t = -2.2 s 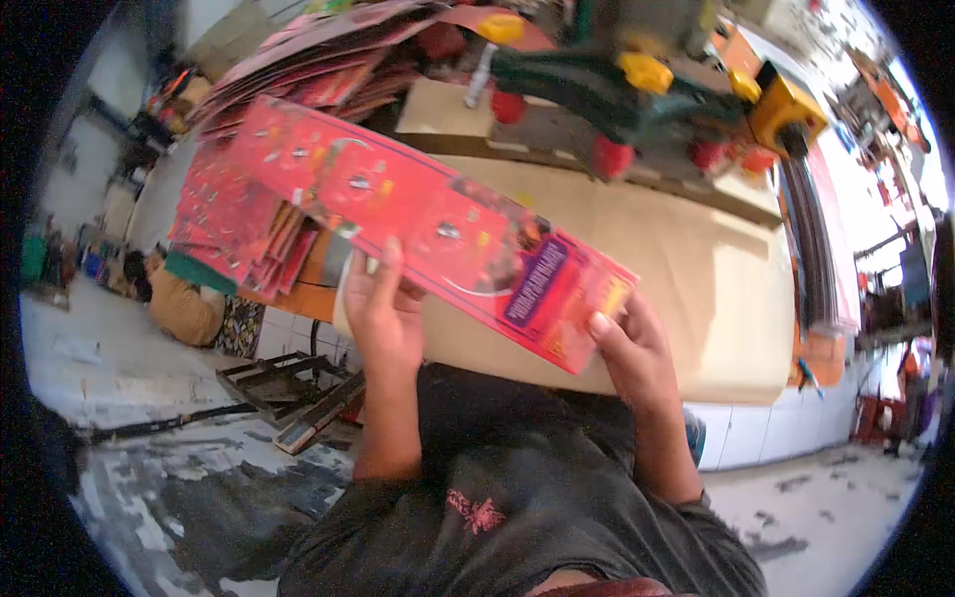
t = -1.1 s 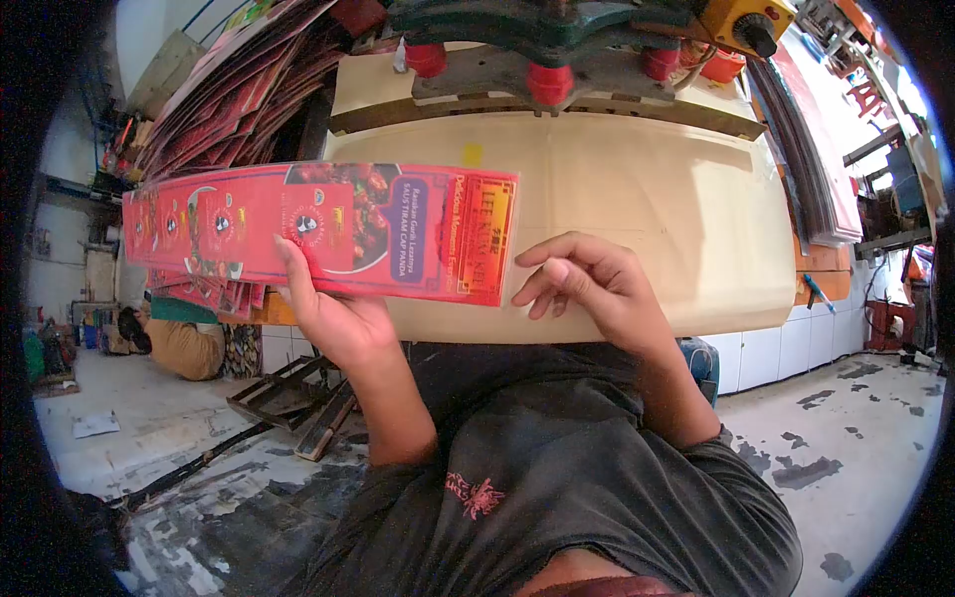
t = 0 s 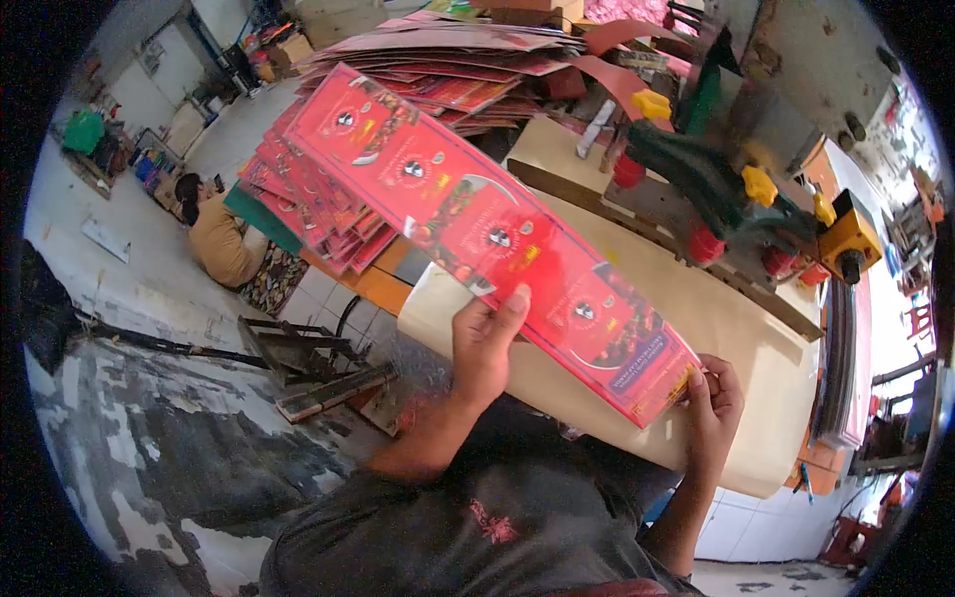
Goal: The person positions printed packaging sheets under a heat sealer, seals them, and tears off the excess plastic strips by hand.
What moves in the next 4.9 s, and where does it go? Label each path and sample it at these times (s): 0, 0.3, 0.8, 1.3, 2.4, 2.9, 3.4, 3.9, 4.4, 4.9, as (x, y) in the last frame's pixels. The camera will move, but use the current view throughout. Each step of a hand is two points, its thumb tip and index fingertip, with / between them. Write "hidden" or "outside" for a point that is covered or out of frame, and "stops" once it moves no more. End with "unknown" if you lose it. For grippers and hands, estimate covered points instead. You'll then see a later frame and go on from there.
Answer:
red printed packaging sheet: (485, 236) (490, 236) (501, 240) (528, 262) (568, 294) (535, 340) (551, 332) (451, 199) (431, 2) (447, 32)
left hand: (517, 295)/(529, 283) (525, 298)/(537, 284) (519, 293)/(530, 278) (512, 290)/(520, 279) (457, 293)/(471, 264) (396, 292)/(419, 262) (404, 279)/(428, 250) (387, 229)/(399, 196) (399, 5)/(407, 16) (441, 38)/(441, 47)
right hand: (696, 370)/(694, 363) (695, 369)/(692, 362) (692, 371)/(690, 364) (693, 373)/(694, 361) (658, 419)/(657, 420) (567, 484)/(569, 473) (535, 493)/(530, 480) (656, 403)/(653, 385) (673, 385)/(663, 377) (675, 385)/(664, 379)

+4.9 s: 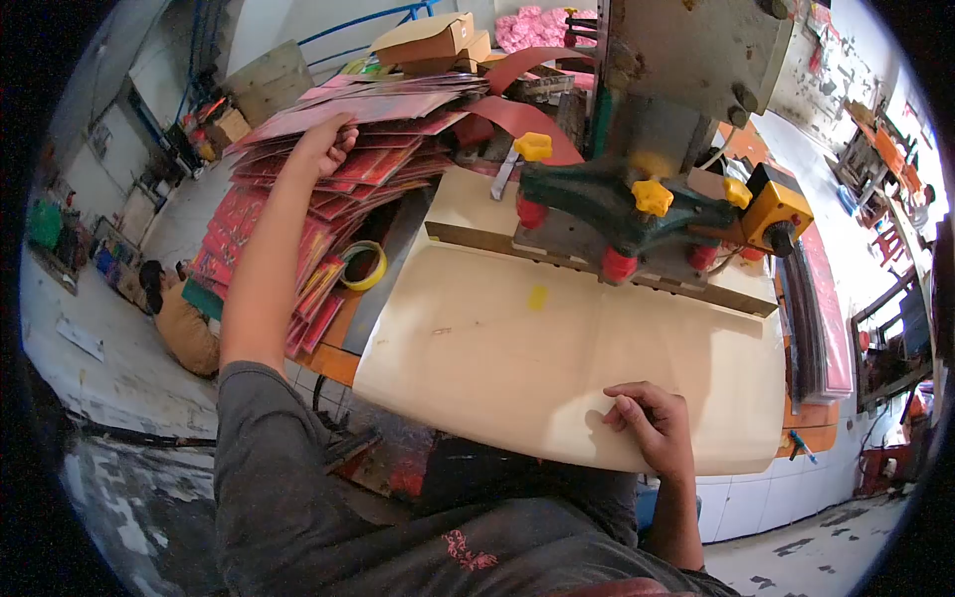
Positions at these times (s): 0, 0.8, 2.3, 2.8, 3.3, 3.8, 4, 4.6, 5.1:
red printed packaging sheet: (346, 109) (436, 107) (436, 107) (436, 107) (436, 107) (436, 107) (436, 107) hidden hidden
red printed packaging sheet: (830, 306) (830, 306) (830, 306) (849, 292) (890, 306) (884, 317) (796, 312) (539, 349) (541, 345)
left hand: (347, 110)/(350, 119) (296, 172)/(310, 172) (431, 353)/(432, 365) (427, 352)/(429, 364) (429, 351)/(430, 365) (458, 368)/(458, 377) (443, 387)/(469, 377) (391, 323)/(403, 335) (377, 332)/(388, 342)
right hand: (622, 399)/(611, 395) (687, 414)/(681, 402) (875, 372)/(868, 373) (861, 359)/(858, 350) (878, 421)/(880, 405) (841, 490)/(844, 472) (834, 479)/(834, 456) (767, 417)/(789, 390) (761, 403)/(785, 374)

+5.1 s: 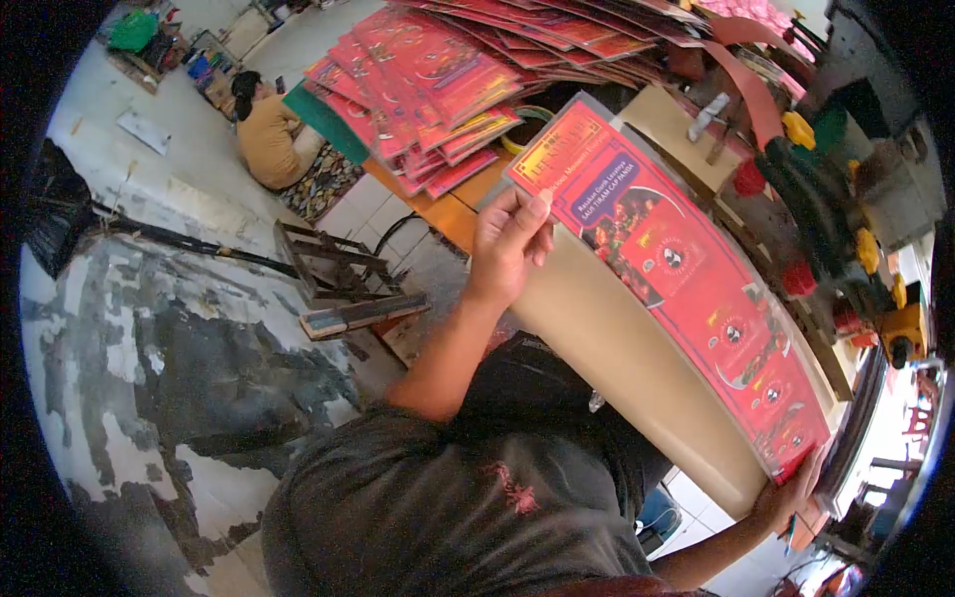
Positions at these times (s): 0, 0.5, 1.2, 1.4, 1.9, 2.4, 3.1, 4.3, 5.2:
red printed packaging sheet: (701, 291) (698, 294) (675, 287) (671, 298) (693, 290) (694, 285) (701, 287) (710, 286) (704, 303)
left hand: (538, 198)/(541, 214) (528, 202)/(532, 220) (517, 178)/(520, 196) (515, 173)/(520, 174) (490, 175)/(497, 176) (484, 175)/(491, 169) (475, 179)/(485, 173) (481, 182)/(485, 183) (484, 182)/(492, 182)
right hand: (790, 456)/(821, 444) (783, 454)/(820, 443) (785, 446)/(813, 432) (791, 442)/(813, 426) (800, 430)/(816, 408) (798, 432)/(812, 409) (810, 441)/(801, 448) (815, 440)/(805, 443) (819, 440)/(813, 436)

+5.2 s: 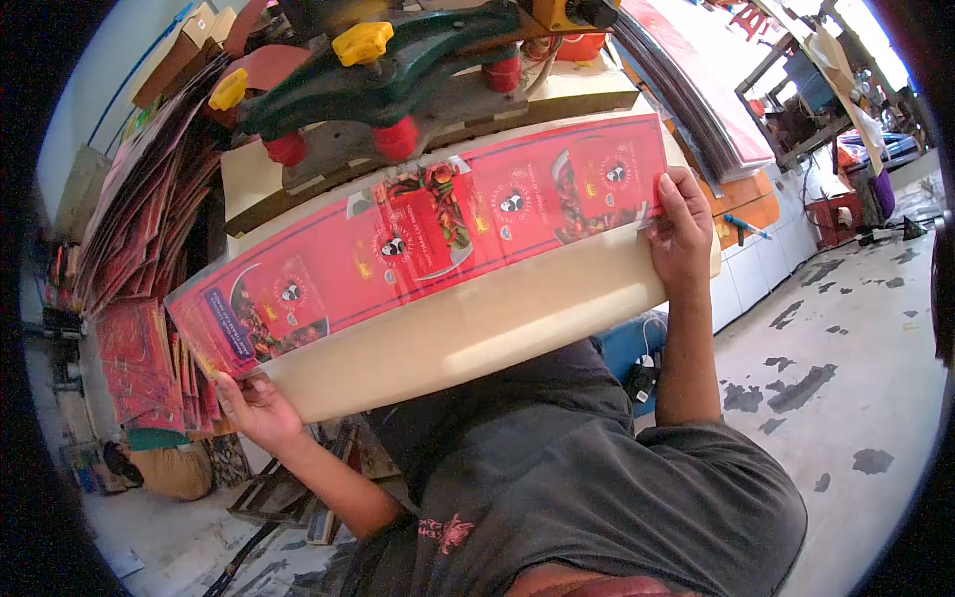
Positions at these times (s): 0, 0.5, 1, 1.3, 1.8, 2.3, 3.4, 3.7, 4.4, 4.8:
red printed packaging sheet: (425, 231) (465, 253) (453, 198) (447, 193) (413, 208) (404, 203) (410, 202) (440, 191) stops
left hand: (219, 382)/(222, 373) (239, 333)/(220, 312) (261, 265)/(250, 246) (250, 260)/(247, 251) (257, 266)/(249, 250) (253, 256)/(247, 248) stops
right hand: (671, 175)/(660, 180) (653, 195)/(649, 177) (632, 159)/(625, 138) (632, 159)/(622, 139) (634, 154)/(618, 128) (636, 157)/(620, 135) stops

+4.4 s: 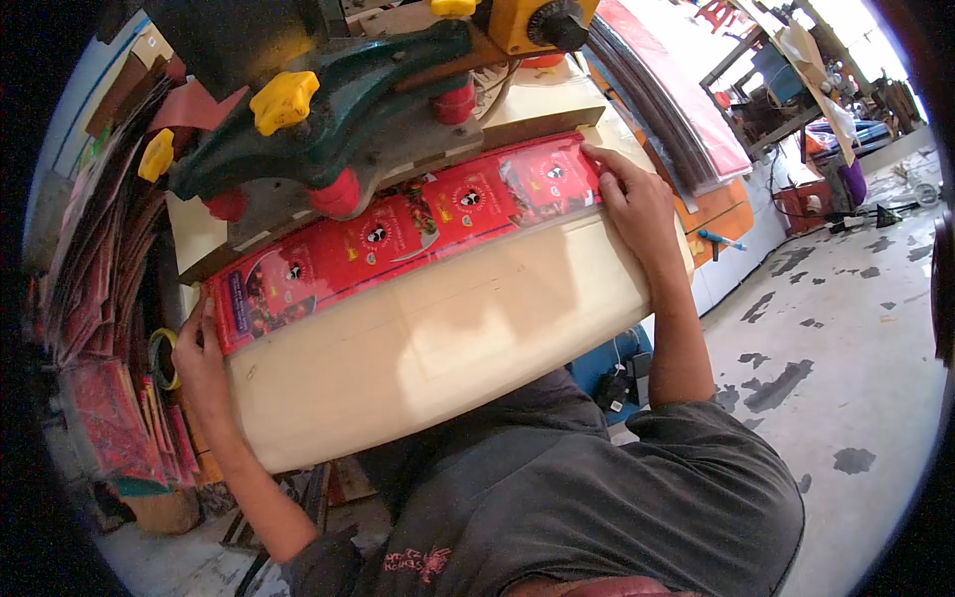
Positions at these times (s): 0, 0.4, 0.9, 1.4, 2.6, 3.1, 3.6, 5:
red printed packaging sheet: (395, 228) (396, 226) (395, 227) (372, 245) (388, 235) stops
left hand: (206, 305)/(203, 294) (210, 303)/(205, 294) (207, 305)/(204, 294) (202, 326)/(200, 315) (214, 348)/(209, 336) stops

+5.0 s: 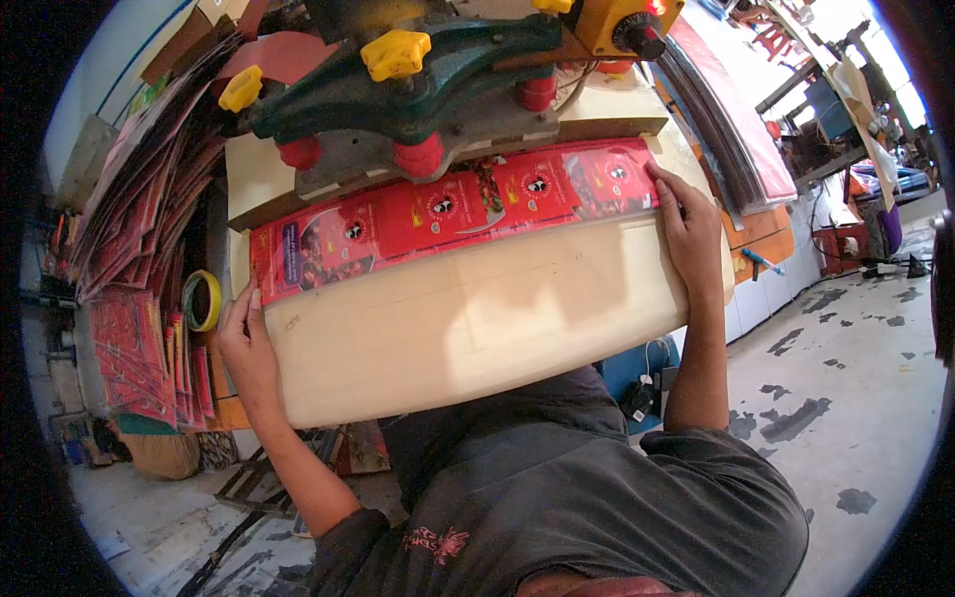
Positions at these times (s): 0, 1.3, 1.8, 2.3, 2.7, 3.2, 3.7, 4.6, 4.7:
red printed packaging sheet: (455, 204) (451, 207) (449, 207) (452, 208) (444, 221) (450, 232) (446, 265) (428, 292) (425, 292)
left hand: (252, 297)/(250, 280) (265, 294)/(252, 275) (264, 292)/(252, 274) (262, 291)/(247, 272) (253, 292)/(247, 284) (256, 295)/(242, 287) (266, 372)/(237, 366) (231, 389)/(226, 358) (233, 390)/(227, 359)
right hand: (664, 186)/(655, 168) (662, 185)/(655, 169) (659, 185)/(655, 167) (662, 190)/(664, 164) (668, 189)/(666, 164) (677, 189)/(681, 159) (701, 184)/(719, 146) (593, 234)/(583, 194) (540, 245)/(525, 202)

